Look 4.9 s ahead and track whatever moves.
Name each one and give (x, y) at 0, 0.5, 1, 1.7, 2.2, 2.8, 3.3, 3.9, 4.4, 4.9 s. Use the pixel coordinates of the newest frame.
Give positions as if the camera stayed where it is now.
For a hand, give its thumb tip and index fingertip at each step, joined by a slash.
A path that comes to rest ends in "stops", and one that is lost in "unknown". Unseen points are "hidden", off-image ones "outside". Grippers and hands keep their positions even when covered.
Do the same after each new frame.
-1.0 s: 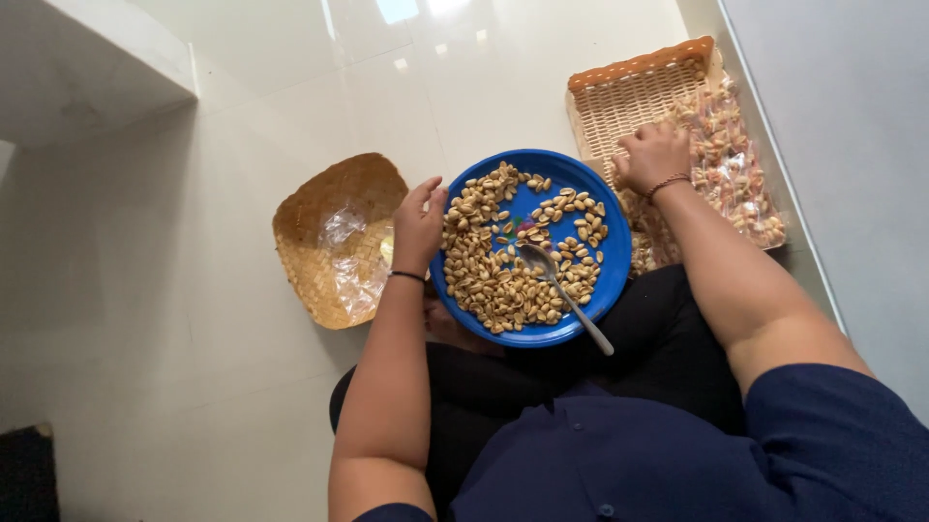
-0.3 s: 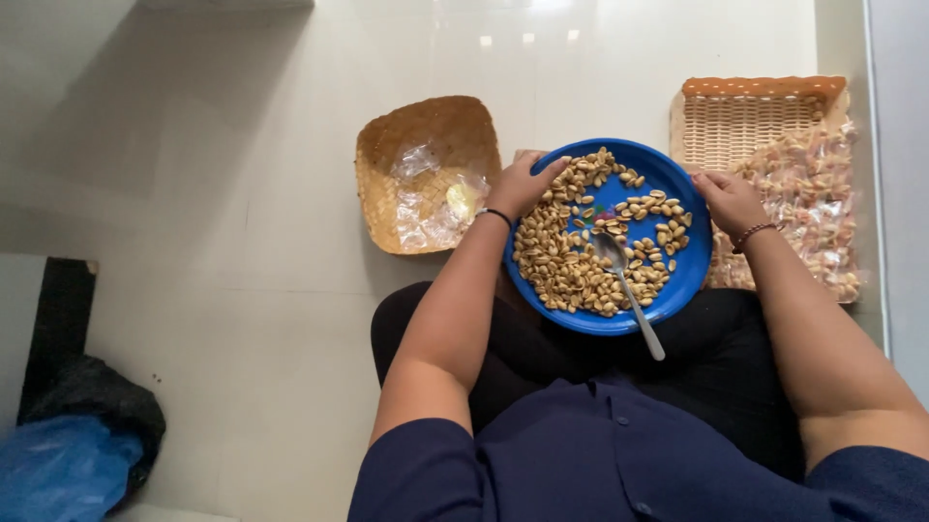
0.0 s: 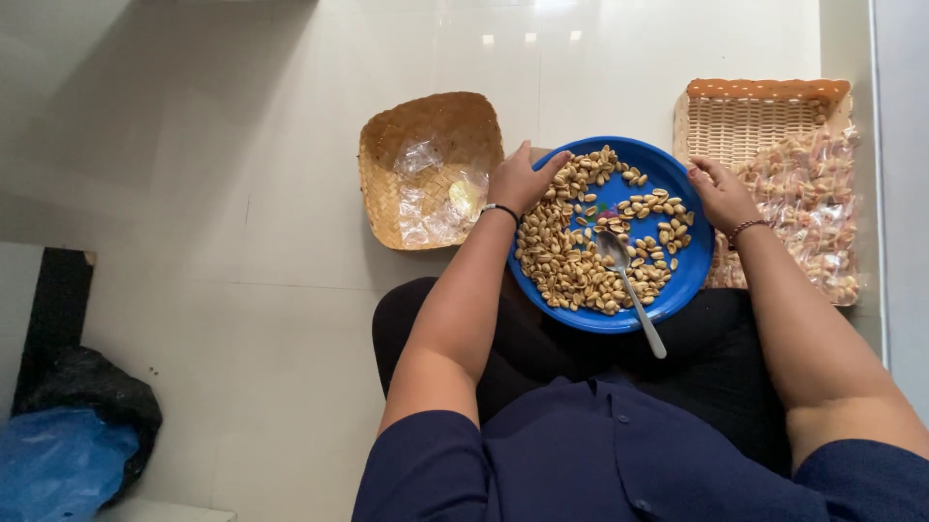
small clear plastic bag: hidden hidden hidden (447, 135) (578, 188) (590, 207) (594, 205) (599, 212) (602, 203) (607, 203)
left hand: (565, 156)/(525, 144) (436, 151)/(432, 153) (480, 181)/(468, 181) (438, 140)/(438, 125) (569, 193)/(574, 158) (598, 204)/(588, 178) (600, 205)/(595, 185) (595, 215)/(601, 188) (595, 223)/(603, 202) (598, 223)/(611, 195)
right hand: (693, 172)/(693, 162) (721, 159)/(703, 164) (735, 150)/(716, 155) (724, 156)/(723, 146) (577, 215)/(573, 203) (605, 212)/(603, 209) (607, 211)/(600, 202) (612, 206)/(608, 213) (609, 217)/(604, 220) (612, 217)/(604, 211)

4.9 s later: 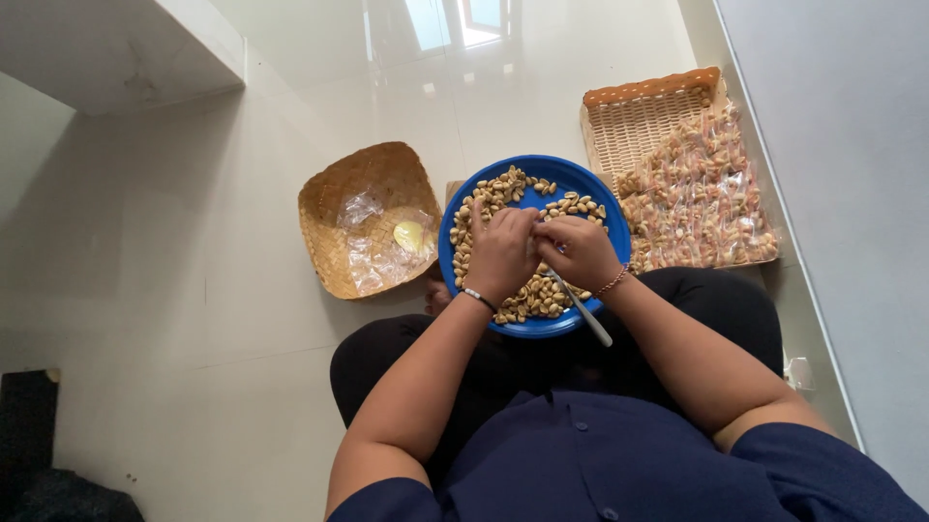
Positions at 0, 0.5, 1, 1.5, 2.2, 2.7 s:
metal spoon: (569, 291) (569, 291) (568, 285) (590, 254) (555, 186) (597, 183)
small clear plastic bag: (534, 226) (522, 230) (468, 210) (461, 208) (476, 215) (487, 214)
left hand: (534, 245)/(537, 218) (532, 226)/(512, 226) (493, 199)/(477, 207) (488, 197)/(472, 204) (510, 212)/(482, 212) (509, 209)/(489, 217)
right hand: (541, 238)/(531, 234) (557, 233)/(547, 232) (585, 305)/(581, 284) (617, 270)/(596, 253) (567, 177)/(558, 179) (625, 161)/(609, 171)

